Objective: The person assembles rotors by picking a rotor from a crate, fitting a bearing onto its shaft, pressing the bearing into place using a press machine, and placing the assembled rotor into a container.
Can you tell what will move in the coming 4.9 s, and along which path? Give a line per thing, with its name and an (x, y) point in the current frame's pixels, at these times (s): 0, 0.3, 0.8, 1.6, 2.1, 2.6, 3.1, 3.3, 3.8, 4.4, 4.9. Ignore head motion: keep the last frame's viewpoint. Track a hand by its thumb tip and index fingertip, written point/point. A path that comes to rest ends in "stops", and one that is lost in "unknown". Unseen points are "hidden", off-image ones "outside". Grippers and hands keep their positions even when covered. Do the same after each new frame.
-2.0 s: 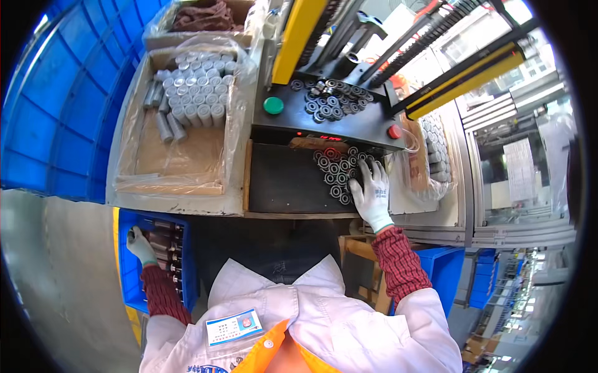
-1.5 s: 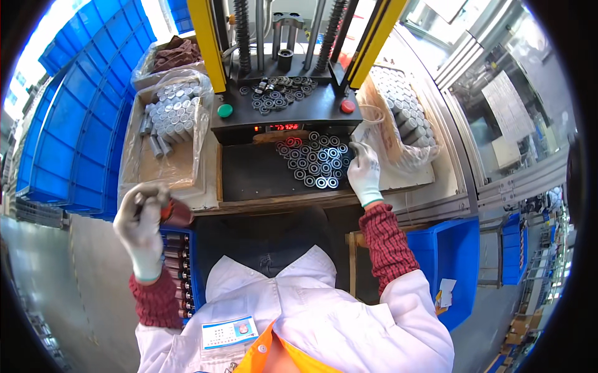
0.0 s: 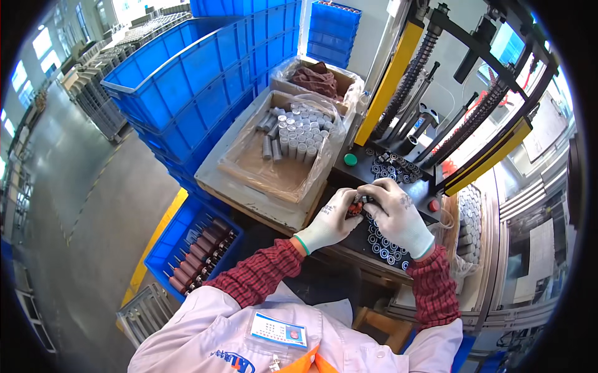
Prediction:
reddish-brown motor rotor: (355, 207) (360, 210) (355, 208) (347, 205) (344, 205) (442, 138) (432, 124) (425, 118) (428, 122) stops
steel ball bearing: (364, 199) hidden hidden (345, 196) (350, 194) (464, 140) (455, 112) (443, 101) hidden hidden hidden
left hand: (360, 219)/(362, 197) (361, 221)/(363, 201) (357, 218)/(361, 198) (349, 215)/(351, 194) (348, 223)/(344, 196) (347, 227)/(354, 206) (339, 234)/(343, 223) (340, 233)/(345, 223) (234, 258)/(232, 251) (190, 252)/(185, 253) (201, 235)/(200, 240)
right hand: (371, 204)/(366, 188) (371, 202)/(363, 187) (355, 194)/(364, 190) (409, 182)/(415, 176) (395, 184)/(407, 154) (437, 134)/(446, 133) (427, 117)/(440, 121) (421, 111)/(435, 112) (361, 162)/(364, 145) (322, 241)/(324, 219) (319, 244)/(327, 222)

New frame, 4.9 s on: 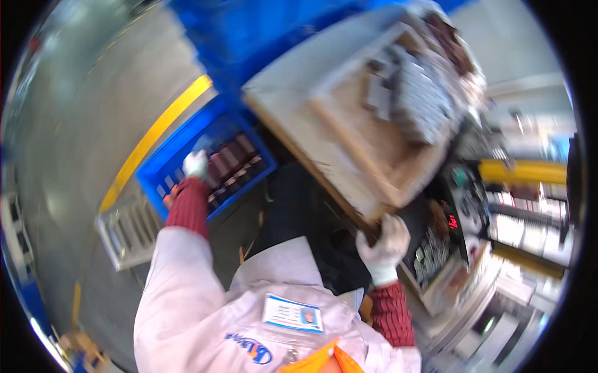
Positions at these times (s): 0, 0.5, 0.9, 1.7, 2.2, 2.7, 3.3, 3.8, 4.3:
reddish-brown motor rotor: hidden (207, 176) (424, 260) (438, 216) (437, 226) (435, 237) (433, 229) stops
maroon cloth: (450, 45) (450, 45) (450, 45) (450, 45) (450, 45) (439, 46) (427, 32) (422, 52) (426, 56)
left hand: (201, 151)/(199, 157) (202, 145)/(199, 152) (439, 242)/(444, 236) (433, 232)/(434, 226) (429, 237)/(450, 216) (427, 40)/(442, 30) (425, 4)/(426, 1) (418, 46)/(421, 41) (419, 44)/(415, 38)
right hand: (363, 232)/(385, 215) (413, 261)/(424, 255) (411, 270)/(418, 268) (456, 246)/(464, 232) (448, 216)/(454, 216) (444, 239)/(447, 246) (449, 231)/(451, 234) (450, 229)/(450, 231) (454, 225)/(454, 228)

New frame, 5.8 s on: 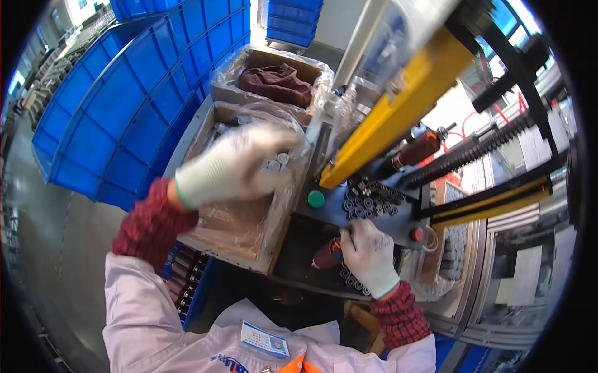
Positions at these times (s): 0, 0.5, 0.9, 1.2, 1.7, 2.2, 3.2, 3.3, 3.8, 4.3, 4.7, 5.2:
reddish-brown motor rotor: (418, 149) (418, 149) (418, 149) (418, 149) (419, 129) hidden hidden hidden hidden hidden hidden hidden
reddish-brown motor rotor: (330, 254) hidden hidden hidden (317, 255) (306, 241) (305, 255) (316, 257) (317, 259) (375, 246) (431, 166) (410, 135)
steel ball bearing: hidden hidden hidden hidden (313, 239) (297, 222) (292, 233) (308, 236) (311, 243) (405, 230) (471, 169) (440, 101)
left hand: (284, 177)/(303, 139) (326, 272)/(331, 250) (338, 260)/(344, 238) (341, 254)/(348, 232) (327, 261)/(323, 245) (316, 245)/(317, 230) (317, 258)/(313, 242) (327, 262)/(324, 244) (326, 269)/(324, 246) (367, 255)/(373, 225) (271, 291)/(272, 278) (221, 345)/(221, 339)
right hand: (345, 230)/(351, 231) (317, 259)/(326, 254) (335, 240)/(337, 231) (334, 236)/(343, 230) (422, 133)/(444, 118) (470, 307)/(484, 311) (413, 277)/(420, 264) (396, 233)/(402, 219) (394, 164)/(397, 152) (360, 252)/(376, 230) (431, 154)/(446, 154) (407, 126)/(423, 124)

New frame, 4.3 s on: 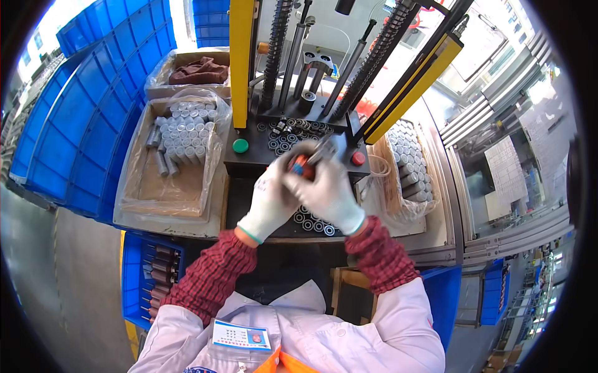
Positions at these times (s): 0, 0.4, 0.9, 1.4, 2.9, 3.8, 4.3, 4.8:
reddish-brown motor rotor: (302, 168) (335, 86) (313, 73) stops
reddish-brown motor rotor: hidden hidden hidden hidden (164, 280) (135, 291) (175, 274) (233, 215)
steel ball bearing: (329, 146) (379, 76) (332, 37) hidden hidden hidden hidden hidden
left hand: (304, 186)/(296, 152) (228, 252)/(221, 234) (218, 344)/(217, 337) (237, 352)/(235, 347) (145, 269)/(149, 270) (113, 274)/(118, 276) (146, 255)/(147, 256) (223, 203)/(201, 208)
right hand: (288, 177)/(297, 152) (332, 76)/(349, 73) (307, 66)/(326, 62) (247, 165)/(238, 148) (245, 246)/(243, 231) (231, 175)/(231, 156) (333, 296)/(334, 287) (317, 338)/(315, 336)

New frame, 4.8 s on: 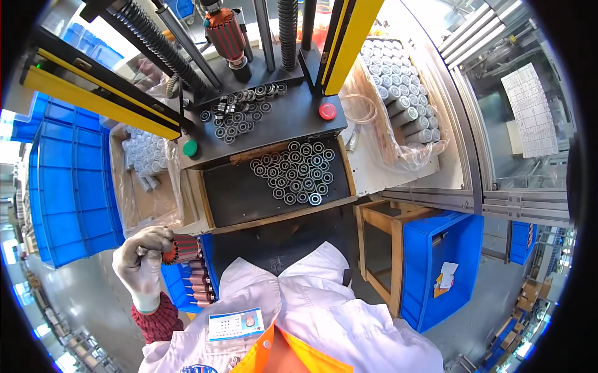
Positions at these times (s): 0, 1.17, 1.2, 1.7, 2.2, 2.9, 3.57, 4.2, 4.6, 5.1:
reddish-brown motor rotor: (180, 248) (223, 198) (224, 198) hidden hidden (211, 195) (213, 190) (210, 204) (211, 207) (224, 182)
steel ball bearing: hidden (272, 165) (254, 174) hidden hidden hidden (188, 180) (195, 193) (201, 198) (226, 161)
left hand: (159, 253)/(158, 247) (224, 180)/(226, 178) (224, 182)/(226, 179) (239, 195)/(227, 181) (239, 193)/(220, 175) (224, 195)/(206, 182) (218, 187)/(204, 174) (223, 201)/(207, 186) (228, 206)/(211, 191) (245, 186)/(226, 170)
right hand: (342, 288)/(341, 285) (281, 171)/(272, 155) (262, 181)/(251, 165) (212, 201)/(214, 188) (208, 194)/(210, 179) (200, 55)/(188, 29) (445, 242)/(445, 241) (287, 124)/(279, 107) (262, 86)/(271, 72) (247, 172)/(237, 121)

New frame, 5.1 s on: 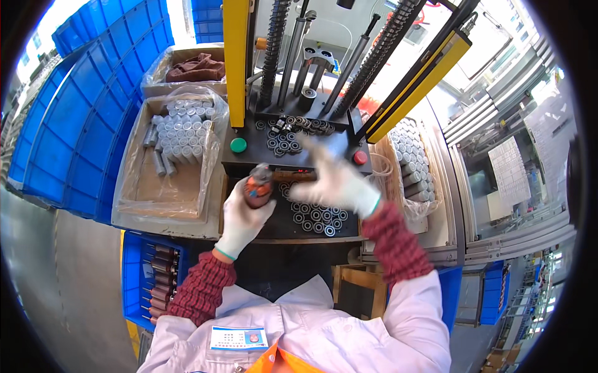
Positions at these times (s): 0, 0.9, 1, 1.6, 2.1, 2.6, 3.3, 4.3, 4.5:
reddish-brown motor rotor: (257, 190) (328, 64) (319, 64) (317, 70) stops
reddish-brown motor rotor: hidden hidden hidden hidden hidden hidden (158, 269) (268, 199) (259, 201)
steel ball bearing: (263, 173) (353, 37) (335, 36) hidden hidden hidden hidden hidden hidden
left hand: (273, 201)/(259, 182) (260, 219)/(259, 208) (260, 219)/(259, 209) (218, 260)/(215, 252) (156, 308)/(151, 307) (174, 260)/(168, 256) (138, 253)/(143, 258) (283, 196)/(278, 192) (276, 198)/(275, 186)
right hand: (294, 182)/(298, 138) (318, 57)/(339, 50) (309, 58)/(332, 49) (251, 148)/(244, 127) (266, 224)/(256, 210) (256, 255)/(256, 235) (303, 236)/(309, 228) (279, 201)/(270, 188) (269, 199)/(268, 187)

